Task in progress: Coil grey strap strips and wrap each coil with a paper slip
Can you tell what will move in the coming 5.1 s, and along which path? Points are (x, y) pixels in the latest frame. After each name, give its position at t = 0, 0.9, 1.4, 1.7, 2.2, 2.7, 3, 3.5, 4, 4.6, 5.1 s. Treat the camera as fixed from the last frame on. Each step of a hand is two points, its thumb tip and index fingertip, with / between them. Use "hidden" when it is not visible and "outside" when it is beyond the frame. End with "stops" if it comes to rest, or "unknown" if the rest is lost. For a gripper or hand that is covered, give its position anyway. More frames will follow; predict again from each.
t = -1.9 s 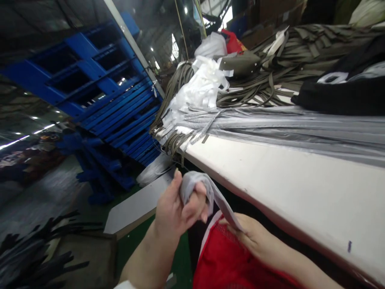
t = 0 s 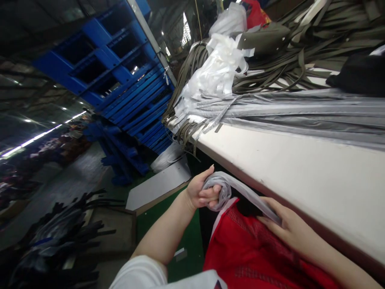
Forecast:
grey strap in clear sleeve: (221, 185) (258, 206) (253, 225) (261, 211) (311, 283) (302, 271) (310, 279) (309, 275) (316, 268) (301, 274) (300, 273)
left hand: (212, 167)/(218, 191) (268, 221)/(253, 215) (254, 213)/(243, 238) (250, 185)/(264, 217) (310, 264)/(321, 255) (316, 255)/(325, 265) (315, 257)/(323, 271) (314, 253)/(321, 265) (313, 252)/(317, 262) (308, 245)/(316, 263) (307, 245)/(314, 263)
right hand: (259, 218)/(252, 204) (288, 234)/(277, 237) (277, 240)/(272, 239) (270, 227)/(259, 214) (304, 278)/(306, 275) (305, 271)/(308, 269) outside outside outside outside outside

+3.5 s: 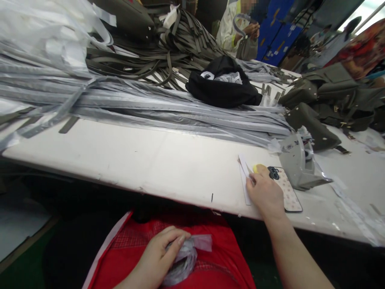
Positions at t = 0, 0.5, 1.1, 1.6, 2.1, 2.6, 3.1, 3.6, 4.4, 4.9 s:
grey strap in clear sleeve: (182, 261) (186, 248) (179, 263) (179, 263) (177, 265) (184, 276) (184, 266) (185, 263) (182, 259) (190, 246)
white and brown paper slip: (253, 178) (222, 185) (198, 274) (185, 280) (182, 264) (190, 250) (184, 247) (187, 247) (188, 245) (191, 242)
left hand: (184, 237)/(190, 239) (183, 237)/(188, 239) (181, 232)/(189, 239) (181, 233)/(188, 239) (181, 237)/(188, 238) (191, 255)/(191, 261) (185, 247)/(183, 255) (188, 256)/(181, 242) (194, 238)/(195, 237) unknown
right hand: (250, 178)/(250, 176) (242, 195)/(234, 184) (203, 273)/(210, 279) outside (192, 261)/(195, 263) (186, 231)/(190, 245) (188, 240)/(188, 255) (186, 249)/(189, 254) (211, 252)/(198, 232) (328, 169)/(322, 174)

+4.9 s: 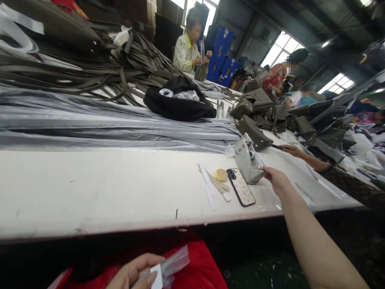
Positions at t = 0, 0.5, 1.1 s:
grey strap in clear sleeve: (149, 285) (159, 267) (127, 266)
white and brown paper slip: (151, 278) (155, 273) (132, 265)
right hand: (264, 164)/(262, 169) (252, 190)/(253, 194) (135, 283)/outside

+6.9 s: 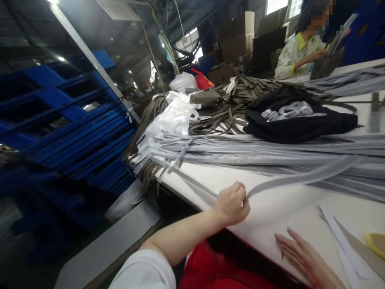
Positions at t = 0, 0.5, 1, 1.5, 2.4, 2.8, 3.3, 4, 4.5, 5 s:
grey strap in clear sleeve: (256, 191) (210, 223) (204, 244) (210, 269) (187, 231) (196, 239) (187, 253) (181, 259) (148, 225) (138, 204)
left hand: (245, 201)/(246, 198) (200, 228)/(212, 212) (194, 224)/(202, 229) (207, 259)/(214, 279) (173, 249)/(183, 240) (196, 246)/(201, 239) (175, 242)/(189, 263) (178, 240)/(177, 278) (131, 218)/(129, 245) (107, 205)/(124, 206)

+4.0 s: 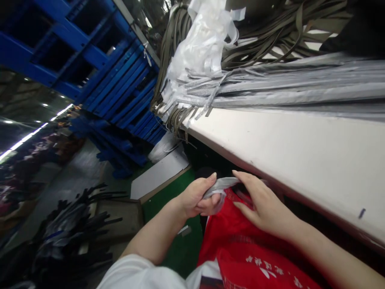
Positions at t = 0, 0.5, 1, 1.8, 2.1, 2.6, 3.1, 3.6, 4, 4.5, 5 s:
grey strap in clear sleeve: (218, 189) (183, 155) (170, 128) (212, 179) (190, 156) (191, 147) (206, 183) (199, 151) (235, 182) (237, 196) (278, 232)
left hand: (215, 174)/(215, 203) (164, 144)/(165, 164) (133, 118)/(152, 117) (204, 164)/(207, 194) (174, 144)/(183, 159) (204, 163)/(202, 140) (200, 166)/(197, 196) (186, 140)/(201, 141) (248, 198)/(235, 196) (239, 177)/(238, 206) (282, 217)/(293, 206)
right hand: (240, 201)/(234, 174) (236, 181)/(231, 180) (224, 191)/(221, 187) (236, 187)/(228, 179) (238, 177)/(236, 166) (246, 210)/(251, 228) (247, 197)/(247, 200) (232, 205)/(237, 217) (257, 211)/(256, 210) (254, 203)/(246, 202) (279, 235)/(279, 232)

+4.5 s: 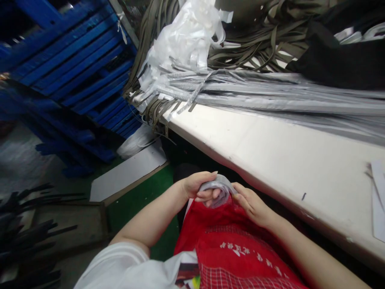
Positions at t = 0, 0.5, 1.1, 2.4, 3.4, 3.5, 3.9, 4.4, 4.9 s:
grey strap in clear sleeve: (217, 189) (249, 218) (247, 221) (252, 218) (249, 228) (248, 226) (255, 224) stops
white and brown paper slip: (379, 181) (379, 181) (379, 181) (313, 189) (258, 215) (256, 214) (264, 213) (265, 209) (261, 213)
left hand: (220, 171)/(218, 198) (253, 205)/(262, 195) (251, 208)/(249, 215) (257, 203)/(256, 212) (256, 213)/(258, 223) (258, 217)/(255, 224) (259, 219)/(257, 224) (259, 216)/(252, 210) (260, 226)/(253, 214)
right hand: (232, 195)/(224, 194) (250, 220)/(250, 218) (245, 227)/(245, 223) (336, 213)/(331, 208) (261, 215)/(261, 221) (257, 211)/(258, 217) (253, 203)/(252, 208) (261, 209)/(258, 210) (259, 215)/(257, 219)

